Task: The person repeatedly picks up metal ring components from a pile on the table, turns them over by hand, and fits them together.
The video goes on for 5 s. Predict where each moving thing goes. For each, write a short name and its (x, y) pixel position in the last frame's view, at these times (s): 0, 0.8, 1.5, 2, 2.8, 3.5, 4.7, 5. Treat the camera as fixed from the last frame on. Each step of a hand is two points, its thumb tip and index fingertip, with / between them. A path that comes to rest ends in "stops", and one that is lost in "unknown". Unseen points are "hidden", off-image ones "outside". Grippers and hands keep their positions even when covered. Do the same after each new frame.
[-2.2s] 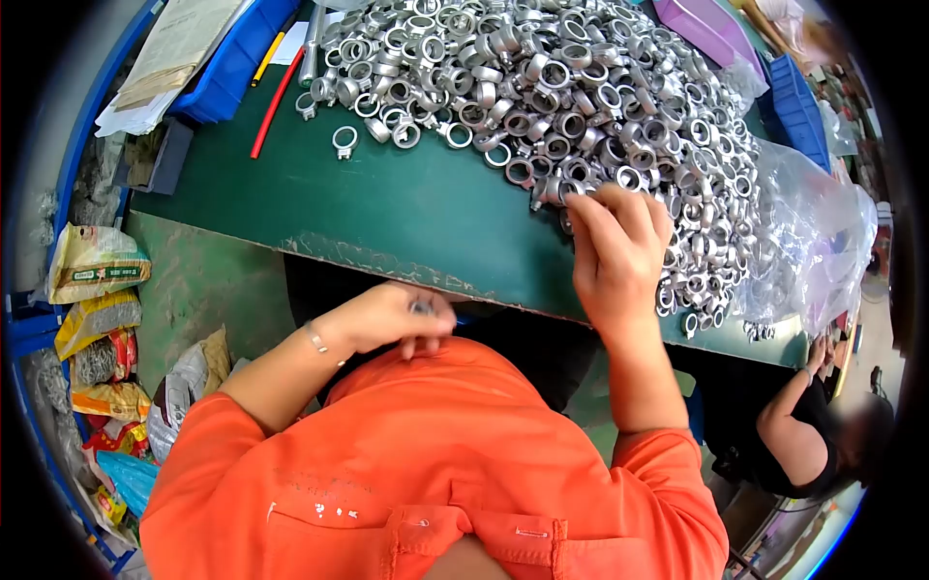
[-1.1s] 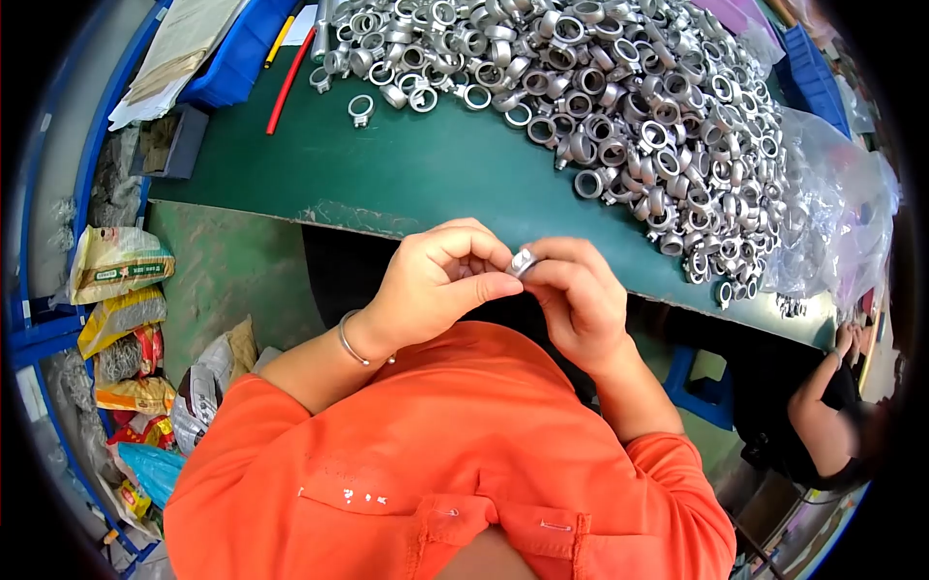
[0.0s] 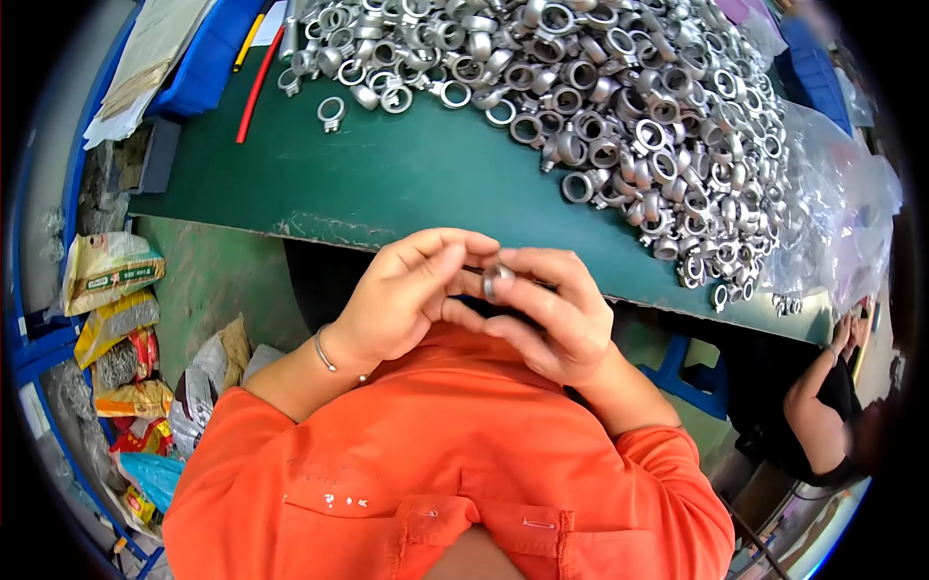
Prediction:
silver metal ring: (496, 283) (450, 275) (441, 286) (434, 293) hidden hidden hidden hidden
silver metal ring: (578, 187) (555, 194) (507, 278) (503, 292) hidden hidden hidden hidden
silver metal ring: hidden hidden hidden hidden (522, 210) (503, 264) (429, 265) (427, 271)
silver metal ring: hidden hidden hidden hidden hidden hidden (509, 210) (484, 252)
left hand: (456, 250)/(487, 251) (495, 272)/(493, 265) (493, 307)/(491, 297) (477, 287)/(488, 274) (484, 322)/(492, 311) (478, 275)/(480, 261) (468, 268)/(472, 252) (476, 276)/(477, 261)
right hand: (498, 298)/(507, 269) (551, 209)/(561, 205) (514, 288)/(501, 251) (507, 300)/(518, 285) (527, 239)/(541, 225) (514, 278)/(532, 280) (519, 232)/(530, 224) (500, 269)/(498, 261)

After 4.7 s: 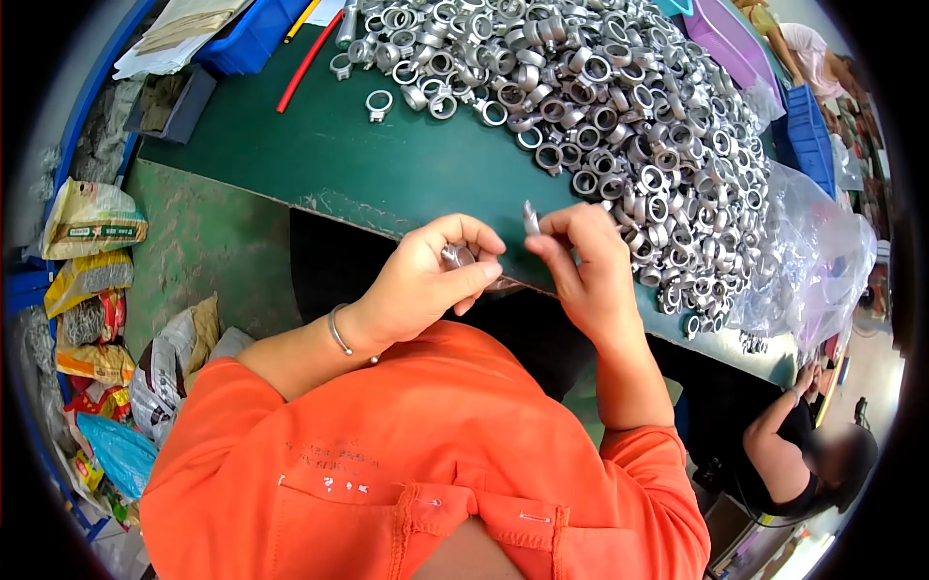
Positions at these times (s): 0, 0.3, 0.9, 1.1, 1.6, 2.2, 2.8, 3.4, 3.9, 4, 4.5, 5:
silver metal ring: (457, 257) (456, 261) (466, 278) (461, 264) (442, 246) (447, 263) (452, 282) hidden hidden hidden hidden hidden
silver metal ring: (531, 220) (508, 253) (490, 273) (473, 293) (461, 246) hidden hidden hidden hidden hidden hidden hidden
silver metal ring: (549, 155) (549, 155) (549, 155) (548, 155) (509, 227) (502, 250) (480, 274) hidden hidden hidden hidden hidden
silver metal ring: hidden hidden hidden hidden hidden hidden hidden (501, 198) (511, 250) (511, 254) (503, 267) (476, 265)
left hand: (493, 264)/(497, 251) (501, 271)/(501, 259) (481, 239)/(498, 246) (492, 260)/(496, 266) (487, 246)/(484, 233) (492, 275)/(495, 266) (467, 242)/(491, 247) (462, 232)/(476, 237) (501, 286)/(493, 265) (501, 273)/(492, 252) (485, 240)/(508, 245) (511, 276)/(505, 274)
right hand: (537, 241)/(548, 235) (517, 270)/(519, 262) (507, 283)/(507, 276) (552, 178)/(558, 156) (525, 216)/(520, 197) (502, 274)/(503, 236) (488, 289)/(499, 266) (516, 218)/(520, 212) (515, 271)/(519, 259) (518, 272)/(518, 264) (516, 304)/(516, 291) (660, 199)/(662, 187)

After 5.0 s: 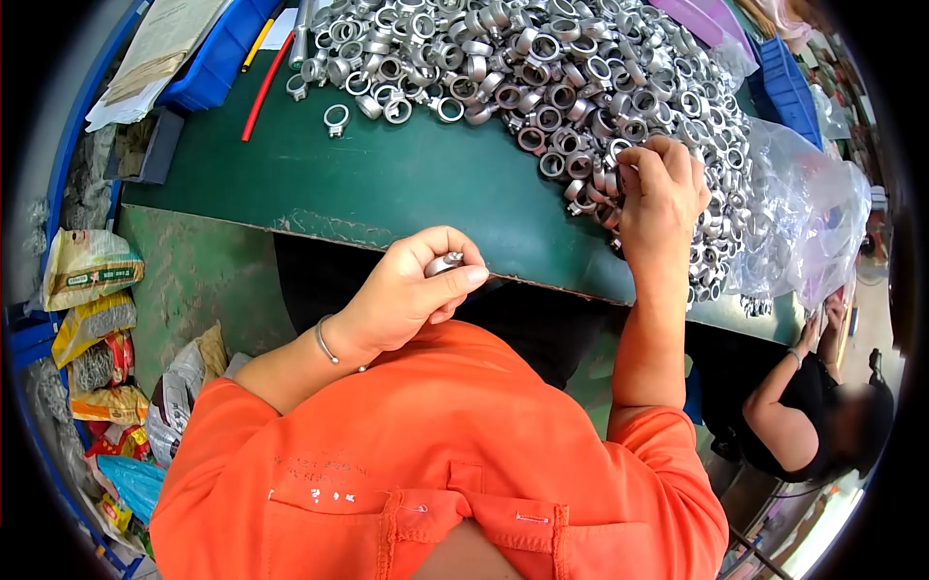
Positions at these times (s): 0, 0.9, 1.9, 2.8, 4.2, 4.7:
silver metal ring: (620, 152) (476, 247) (454, 290) hidden hidden hidden
silver metal ring: hidden hidden (619, 173) (481, 249) hidden hidden
silver metal ring: hidden hidden hidden hidden (599, 195) (493, 264)
left hand: (480, 271)/(475, 269) (469, 270)/(466, 261) (465, 258)/(467, 265) (467, 259)/(473, 254) (469, 278)/(476, 274) (483, 287)/(485, 263)
right hand: (630, 171)/(630, 158) (524, 244)/(515, 239) (615, 170)/(625, 161) (497, 253)/(483, 259) (590, 217)/(601, 208) (491, 277)/(509, 262)

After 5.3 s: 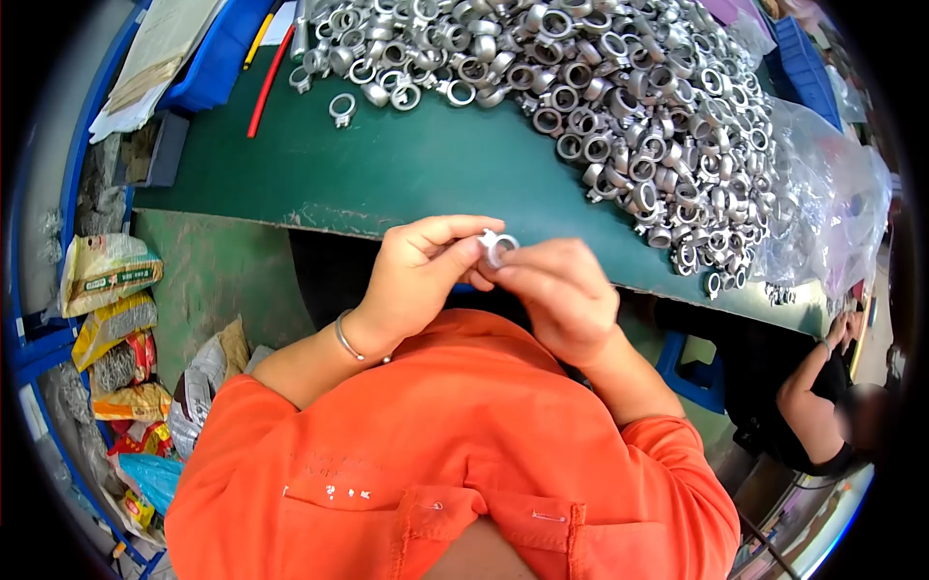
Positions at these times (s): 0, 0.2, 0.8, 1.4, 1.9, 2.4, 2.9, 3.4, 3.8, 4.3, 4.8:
silver metal ring: (501, 249) (482, 239) (460, 246) (455, 252) (452, 257) (458, 315) hidden hidden hidden hidden hidden
silver metal ring: hidden hidden (575, 205) (508, 232) (508, 241) (473, 307) hidden hidden hidden hidden hidden
silver metal ring: hidden hidden hidden (540, 212) (540, 212) (540, 212) (522, 239) (508, 251) (503, 261) (466, 261) (470, 262)
silver metal ring: hidden hidden hidden hidden hidden hidden hidden hidden hidden (611, 181) (588, 189)
left hand: (478, 241)/(498, 227) (451, 214)/(487, 211) (487, 246)/(490, 246) (492, 249)/(495, 248) (494, 259)/(490, 247) (475, 250)/(502, 289) (488, 312)/(501, 290) (487, 246)/(505, 244) (492, 254)/(513, 262) (495, 268)/(490, 273) (495, 269)/(498, 270)
right hand: (517, 283)/(510, 264) (550, 247)/(553, 226) (582, 202)/(585, 188) (528, 252)/(537, 246) (506, 264)/(540, 241) (523, 271)/(536, 253) (522, 249)/(539, 221) (516, 270)/(555, 235) (501, 283)/(521, 272) (588, 180)/(617, 171) (581, 198)/(598, 186)

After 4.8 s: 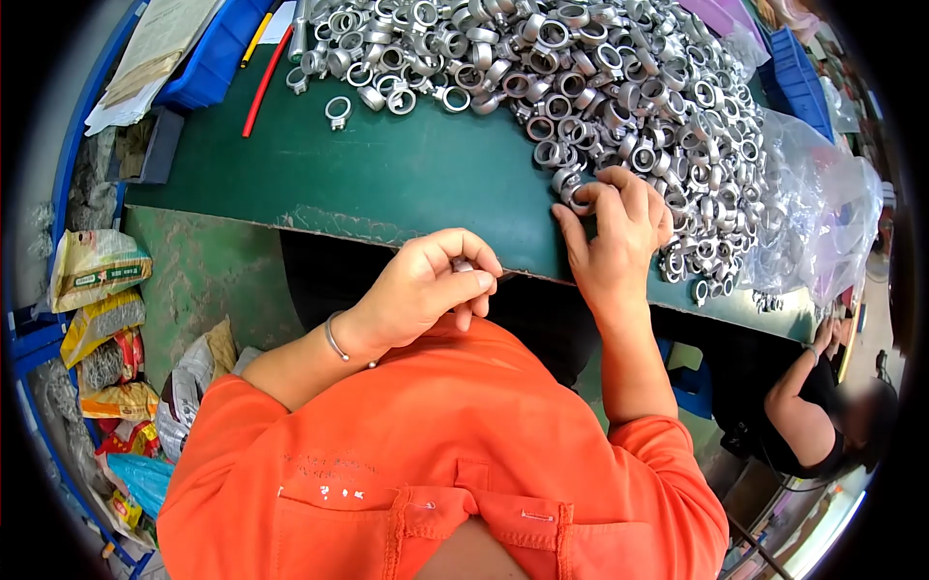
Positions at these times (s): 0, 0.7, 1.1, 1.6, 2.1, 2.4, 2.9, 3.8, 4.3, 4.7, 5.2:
silver metal ring: (462, 267) (452, 257) (447, 251) (442, 248) (435, 249) (437, 254) (440, 263) (425, 311) hidden hidden hidden
silver metal ring: (579, 197) (492, 239) (493, 240) (496, 244) (498, 257) (476, 257) (458, 255) (441, 296) hidden hidden hidden
silver metal ring: hidden hidden (575, 213) (575, 213) (575, 213) (575, 213) (509, 246) (457, 308) hidden hidden hidden
silver metal ring: hidden (497, 176) (497, 176) (497, 176) (497, 176) (497, 176) (497, 176) (497, 176) (501, 213) (504, 233) (450, 253)
left hand: (486, 275)/(490, 275) (470, 238)/(484, 245) (477, 248)/(488, 251) (479, 254)/(479, 244) (471, 247)/(481, 236) (468, 247)/(490, 227) (483, 263)/(487, 257) (449, 288)/(478, 285) (460, 239)/(474, 232) (486, 284)/(483, 268) (470, 253)/(478, 255)
right hand: (572, 206)/(589, 195) (486, 263)/(519, 227) (487, 274)/(524, 243) (493, 262)/(533, 241) (491, 280)/(545, 247) (543, 251)/(556, 243) (517, 264)/(518, 257) (518, 222)/(519, 203) (513, 229)/(517, 214) (514, 254)/(534, 225) (551, 162)/(561, 146)

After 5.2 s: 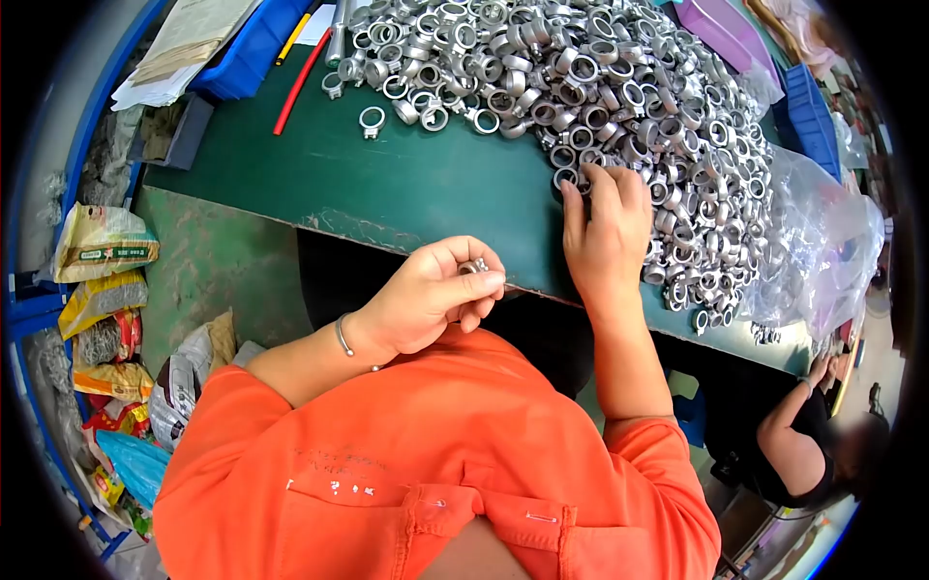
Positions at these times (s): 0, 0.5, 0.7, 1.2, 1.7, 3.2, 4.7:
silver metal ring: (473, 268) (472, 267) (464, 263) (461, 258) (449, 244) (450, 274) hidden
silver metal ring: (566, 180) (541, 185) (539, 207) (507, 257) (487, 247) hidden hidden
silver metal ring: hidden hidden hidden (520, 194) (520, 194) (506, 251) hidden
silver metal ring: hidden hidden hidden hidden hidden (572, 186) (515, 259)
left hand: (491, 269)/(498, 273) (499, 279)/(498, 273) (494, 272)/(494, 266) (499, 275)/(492, 253) (474, 248)/(481, 228) (496, 271)/(496, 260) (503, 261)/(507, 247)
right hand: (572, 191)/(583, 176) (552, 190)/(562, 186) (551, 199)/(559, 194) (511, 256)/(536, 244) (548, 235)/(549, 223) (576, 196)/(581, 167) (568, 238)/(569, 215)

